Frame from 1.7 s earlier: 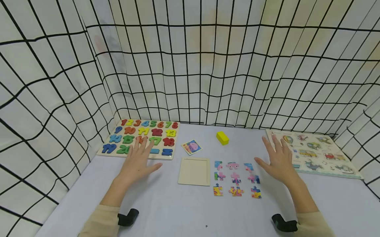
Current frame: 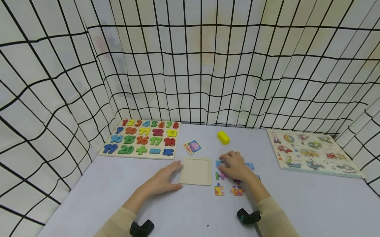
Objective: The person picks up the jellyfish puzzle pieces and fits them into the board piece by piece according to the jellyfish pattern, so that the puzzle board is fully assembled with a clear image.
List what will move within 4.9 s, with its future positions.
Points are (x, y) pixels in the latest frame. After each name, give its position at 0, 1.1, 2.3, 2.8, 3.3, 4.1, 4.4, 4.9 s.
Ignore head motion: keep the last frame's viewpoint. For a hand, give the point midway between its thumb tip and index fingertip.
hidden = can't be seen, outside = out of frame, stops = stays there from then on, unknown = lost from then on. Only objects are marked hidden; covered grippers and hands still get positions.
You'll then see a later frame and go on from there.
blue corner puzzle piece with pink patch: (219, 164) (218, 162) (194, 160) (190, 161) stops
right hand: (211, 162) (212, 159) (188, 157) (184, 157) (182, 159) stops

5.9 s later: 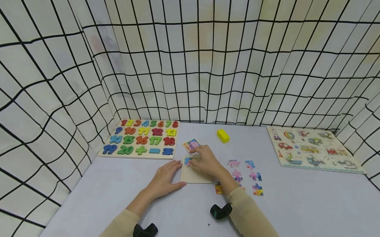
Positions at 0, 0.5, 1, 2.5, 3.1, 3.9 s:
pink jellyfish face puzzle piece: (233, 163) hidden hidden (233, 162) (222, 160) (200, 161)
right hand: (182, 157) (196, 153) (214, 154) (230, 160) (218, 157) (196, 157)

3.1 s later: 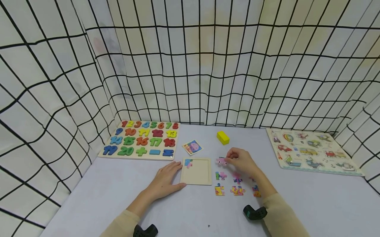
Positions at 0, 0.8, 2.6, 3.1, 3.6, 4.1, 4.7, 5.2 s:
pink jellyfish face puzzle piece: (221, 161) (200, 162) (193, 163) (193, 163) (193, 162) (196, 163) stops
right hand: (218, 158) (196, 159) (190, 161) (190, 160) (189, 158) (201, 154) (225, 155) (238, 161)

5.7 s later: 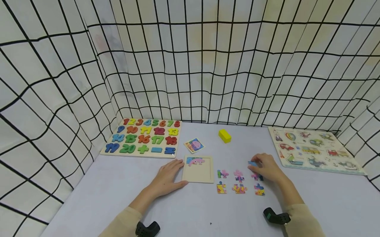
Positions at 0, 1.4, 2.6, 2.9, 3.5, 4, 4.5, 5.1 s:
blue sky corner puzzle piece: (252, 164) (246, 160) (211, 160) (208, 160) stops
right hand: (242, 163) (237, 157) (203, 157) (200, 158) (199, 159) (197, 159) (197, 158) (207, 158)

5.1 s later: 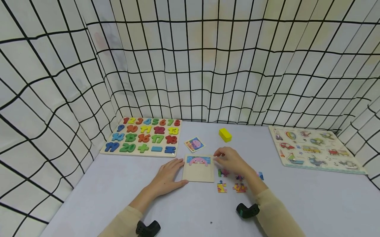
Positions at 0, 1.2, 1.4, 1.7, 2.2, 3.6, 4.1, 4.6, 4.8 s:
green and pink edge puzzle piece: (223, 173) (223, 173) (223, 173) (222, 172) (222, 169) (195, 164) (191, 165) stops
right hand: (207, 158) (216, 173) (216, 173) (216, 172) (215, 167) (188, 162) (184, 163) stops

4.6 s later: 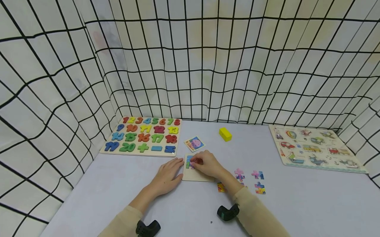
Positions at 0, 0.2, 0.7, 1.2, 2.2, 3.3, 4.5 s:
right hand: (184, 162) (183, 163) (183, 163) (182, 164) (182, 164) (219, 165) (230, 174)

